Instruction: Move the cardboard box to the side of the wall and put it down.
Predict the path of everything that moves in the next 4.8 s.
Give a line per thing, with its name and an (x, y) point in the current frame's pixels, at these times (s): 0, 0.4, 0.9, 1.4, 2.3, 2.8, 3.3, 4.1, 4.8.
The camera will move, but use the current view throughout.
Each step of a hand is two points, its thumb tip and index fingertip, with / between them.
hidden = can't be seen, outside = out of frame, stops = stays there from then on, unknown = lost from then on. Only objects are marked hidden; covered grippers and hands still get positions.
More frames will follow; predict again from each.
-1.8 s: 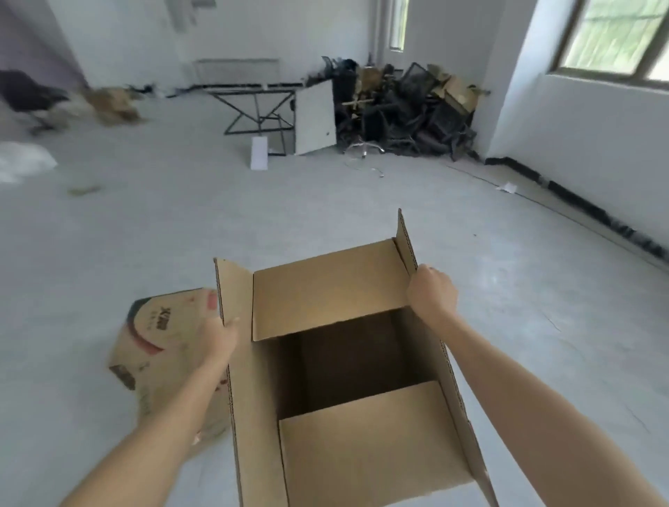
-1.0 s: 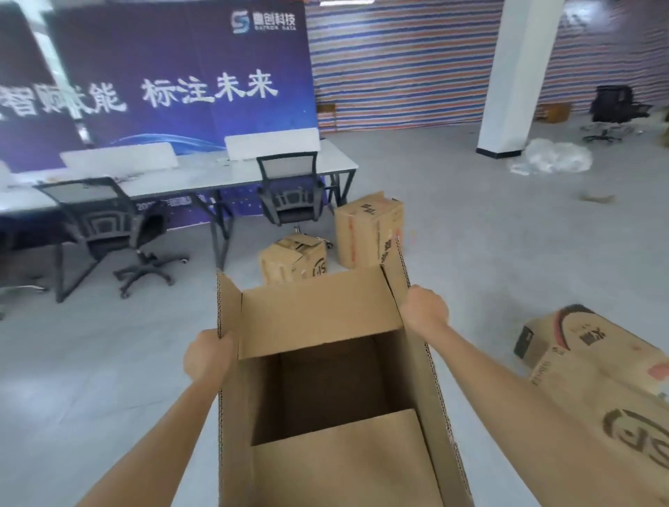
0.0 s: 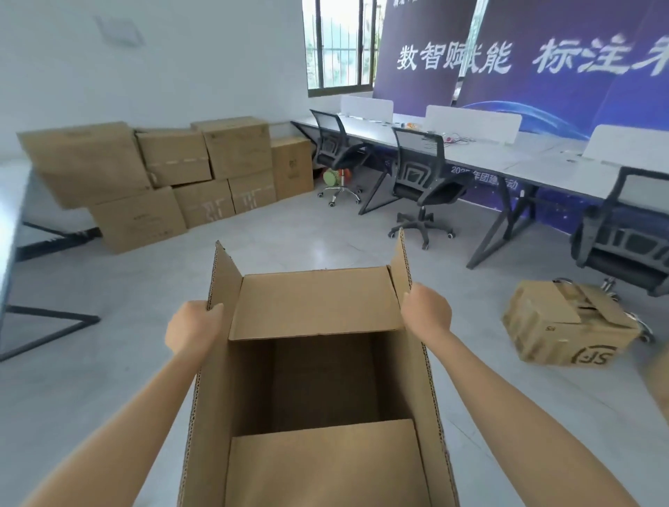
open brown cardboard box: (319, 387) (309, 339) (303, 272) (335, 228) (296, 176) (292, 160) (283, 151) (284, 140) (284, 139)
left hand: (212, 311)/(205, 320) (213, 288)/(209, 302) (236, 234)/(235, 240) (270, 202)/(274, 207) (249, 157)/(251, 163) (253, 141)/(256, 147) (248, 136)/(251, 139) (262, 123)/(262, 128) (267, 128)/(266, 132)
right hand: (416, 294)/(413, 300) (379, 263)/(377, 269) (363, 223)/(363, 229) (369, 185)/(373, 188) (325, 148)/(326, 150) (314, 136)/(315, 140) (301, 130)/(303, 133) stops

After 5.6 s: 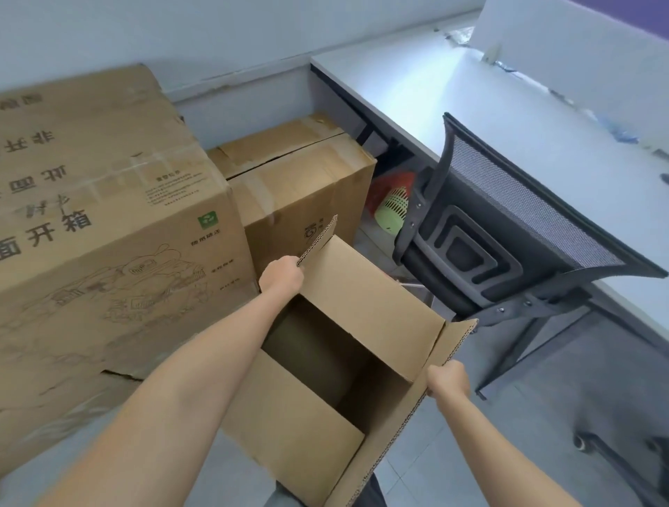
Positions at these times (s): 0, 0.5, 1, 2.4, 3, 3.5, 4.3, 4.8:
open brown cardboard box: (334, 366) (335, 327) (325, 302) (325, 302) (325, 302) hidden hidden hidden
left hand: (295, 265)/(299, 273) (308, 258)/(296, 248) (225, 307)/(209, 302) outside outside outside outside unknown
right hand: (438, 379)/(436, 377) (412, 346)/(408, 343) (339, 305)/(340, 303) (210, 505)/(176, 500) outside outside unknown

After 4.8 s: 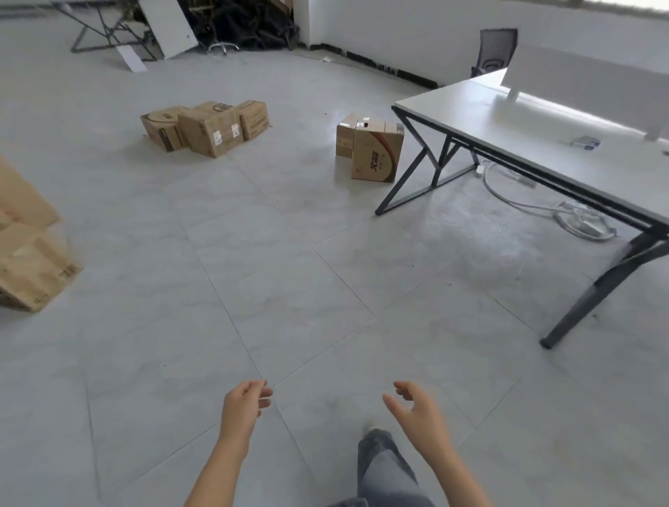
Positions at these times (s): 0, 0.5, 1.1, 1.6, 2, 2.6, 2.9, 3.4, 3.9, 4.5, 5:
tall cardboard box with red and black print: (21, 197) (21, 197) (21, 197) (21, 197) (21, 197) (21, 197) (21, 197) (21, 197) (21, 197) (21, 197) outside
left hand: (262, 383)/(271, 386) (264, 303)/(271, 303) (180, 205)/(186, 204) (148, 163)/(154, 161) (115, 152)/(120, 153) (58, 129)/(63, 127) (16, 124)/(23, 124) outside outside outside outside
right hand: (372, 387)/(389, 383) (349, 268)/(349, 264) (261, 186)/(264, 187) (210, 140)/(213, 142) (169, 125)/(172, 127) (102, 110)/(106, 114) (71, 102)/(76, 106) (31, 97)/(35, 101) outside outside outside

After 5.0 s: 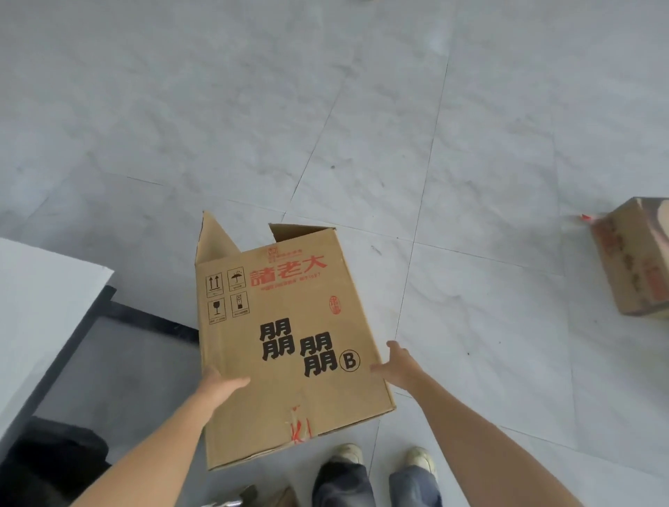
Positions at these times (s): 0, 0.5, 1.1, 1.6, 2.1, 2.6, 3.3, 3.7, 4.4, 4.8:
tall cardboard box with red and black print: (290, 343) (349, 365) (404, 376) (396, 356) (405, 371) (496, 297) (470, 334) (416, 378) hidden hidden
left hand: (252, 384)/(222, 368) (312, 427)/(281, 411) (348, 335)/(327, 345) (381, 238)/(362, 231) (387, 245)/(380, 254) (465, 170)/(443, 195) (413, 184)/(393, 198) outside unknown
right hand: (371, 365)/(389, 340) (423, 384)/(451, 360) (484, 363)/(507, 359) (479, 272)/(489, 261) (544, 290)/(547, 305) outside outside outside unknown

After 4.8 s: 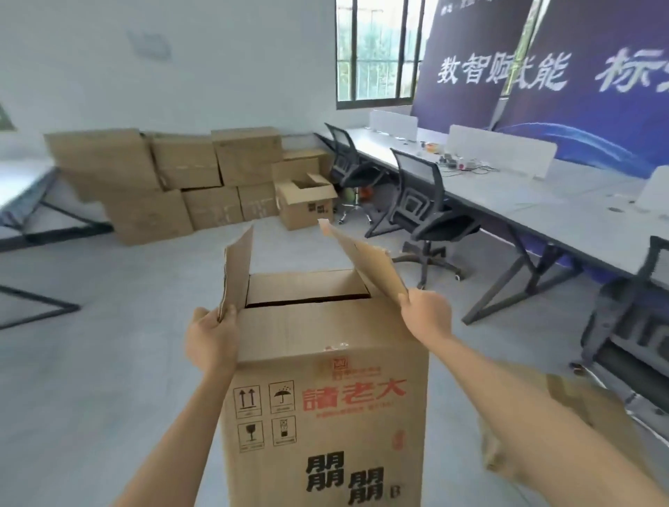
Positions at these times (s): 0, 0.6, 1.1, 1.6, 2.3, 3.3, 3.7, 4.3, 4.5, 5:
tall cardboard box with red and black print: (326, 387) (256, 397) (177, 350) (156, 288) (171, 229) (189, 183) (195, 168) (200, 164) (206, 165) (219, 166)
left hand: (225, 307)/(227, 329) (115, 358)/(130, 379) (41, 329)/(56, 350) (67, 252)/(74, 265) (108, 203)/(114, 212) (160, 160)/(162, 163) (168, 148)/(170, 152) (184, 147)/(184, 147) (195, 150)/(195, 151) (213, 152)/(218, 154)
right hand: (403, 287)/(409, 298) (298, 288)/(306, 298) (218, 262)/(230, 272) (207, 229)/(214, 237) (204, 191)/(211, 198) (227, 171)/(225, 170) (224, 159)/(225, 160) (227, 160)/(225, 157) (229, 163)/(227, 158) (235, 171)/(235, 164)

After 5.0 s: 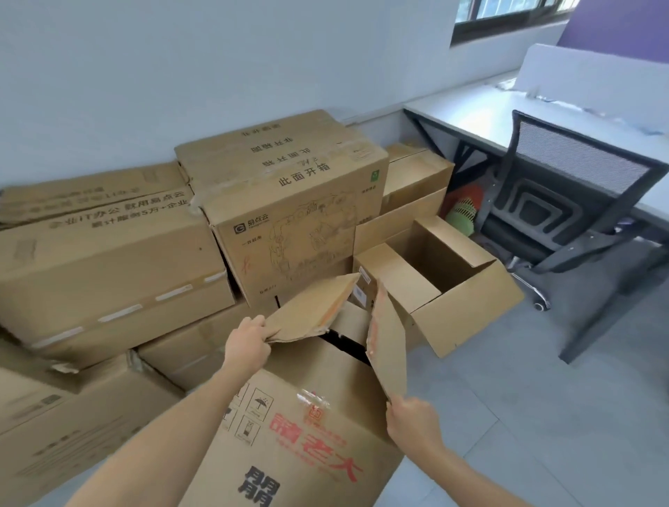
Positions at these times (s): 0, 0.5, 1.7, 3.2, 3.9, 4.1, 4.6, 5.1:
tall cardboard box with red and black print: (305, 413) (297, 366) (290, 343) (290, 343) hidden hidden hidden hidden
left hand: (260, 334)/(275, 324) (263, 306)/(279, 298) (213, 339)/(223, 335) (317, 432)/(301, 438) outside outside unknown
right hand: (389, 442)/(395, 425) (355, 409)/(359, 390) (293, 359)/(292, 332) outside outside unknown

